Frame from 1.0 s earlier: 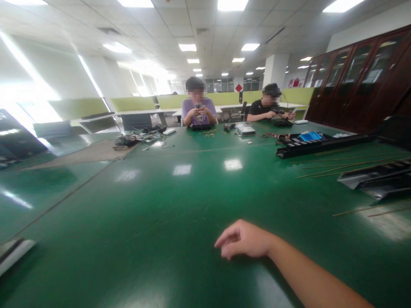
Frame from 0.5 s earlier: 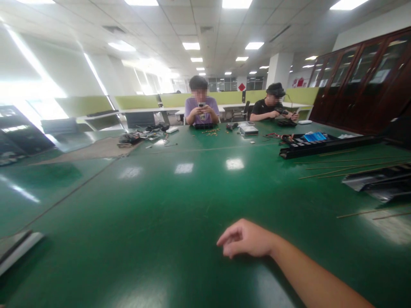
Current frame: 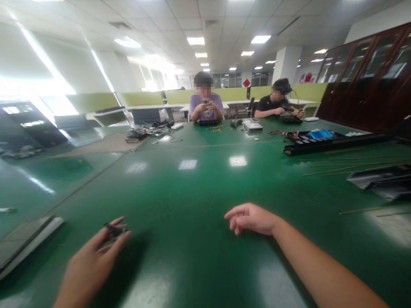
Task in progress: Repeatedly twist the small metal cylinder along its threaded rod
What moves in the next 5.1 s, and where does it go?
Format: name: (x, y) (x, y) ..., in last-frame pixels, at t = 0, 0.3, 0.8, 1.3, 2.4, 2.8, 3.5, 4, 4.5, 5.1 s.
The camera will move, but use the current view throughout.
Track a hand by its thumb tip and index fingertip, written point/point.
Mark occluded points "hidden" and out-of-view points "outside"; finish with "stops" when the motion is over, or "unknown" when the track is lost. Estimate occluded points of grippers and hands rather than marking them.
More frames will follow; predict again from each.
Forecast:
small metal cylinder with threaded rod: hidden (206, 214) (220, 219) stops
right hand: (234, 224)/(226, 219) (240, 215)/(231, 207) (231, 231)/(226, 209) (231, 231)/(227, 218) (231, 226)/(226, 219) (231, 228)/(226, 221) (231, 226)/(227, 220) (231, 224)/(228, 223) stops

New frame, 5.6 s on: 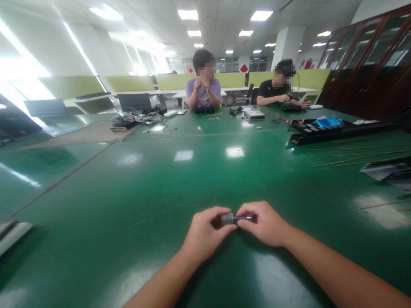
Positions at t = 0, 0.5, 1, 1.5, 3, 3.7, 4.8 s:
small metal cylinder with threaded rod: (228, 219) (228, 219) (227, 217) (225, 215) (222, 213) (221, 210) (220, 210)
left hand: (233, 226)/(232, 214) (233, 227)/(232, 214) (232, 224)/(230, 212) (230, 222)/(229, 210) (227, 218)/(225, 207) stops
right hand: (240, 223)/(237, 223) (240, 223)/(238, 223) (239, 222)/(238, 222) (239, 219)/(238, 221) (241, 216)/(240, 217) (244, 214)/(242, 214) (245, 213)/(243, 214)

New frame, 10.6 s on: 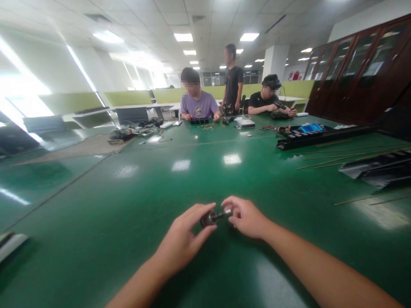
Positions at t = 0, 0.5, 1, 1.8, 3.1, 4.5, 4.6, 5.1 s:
small metal cylinder with threaded rod: (211, 217) (209, 230) (211, 231) (212, 233) (211, 231) (209, 229) stops
left hand: (211, 227)/(215, 209) (211, 236)/(212, 224) (213, 237)/(215, 226) (215, 239)/(216, 228) (213, 237)/(215, 226) (212, 236)/(213, 224) stops
right hand: (232, 221)/(222, 209) (224, 242)/(220, 227) (223, 241)/(220, 232) (221, 238)/(221, 236) (224, 236)/(223, 234) (222, 234)/(224, 232) stops

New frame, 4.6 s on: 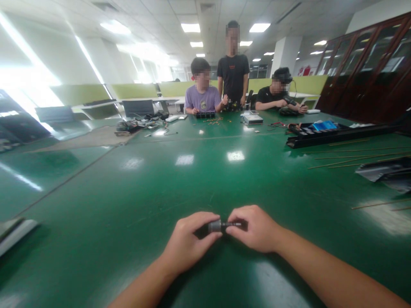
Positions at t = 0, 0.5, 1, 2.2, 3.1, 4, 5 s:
small metal cylinder with threaded rod: (216, 226) (215, 225) (213, 224) (212, 222) (209, 219) (207, 219) (120, 224)
left hand: (219, 232)/(220, 220) (218, 231)/(219, 219) (217, 231)/(218, 218) (215, 228)/(215, 215) (212, 226)/(212, 212) (210, 225)/(210, 212) (145, 218)/(138, 208)
right hand: (229, 231)/(230, 230) (229, 230)/(230, 228) (228, 228)/(231, 228) (230, 225)/(233, 225) (231, 223)/(232, 223) (233, 223)/(235, 222) (238, 228)/(244, 229)

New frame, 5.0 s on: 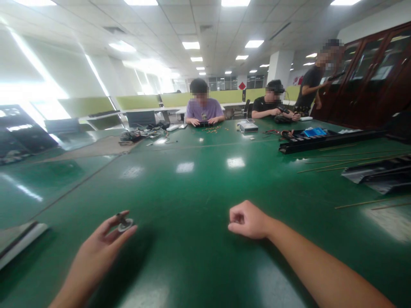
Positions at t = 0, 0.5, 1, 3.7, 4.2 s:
small metal cylinder with threaded rod: (125, 224) (82, 253) outside hidden (213, 214)
right hand: (230, 228)/(236, 228) (228, 232)/(233, 231) (225, 238)/(221, 229) (232, 256)/(215, 232) (229, 233)/(228, 223)

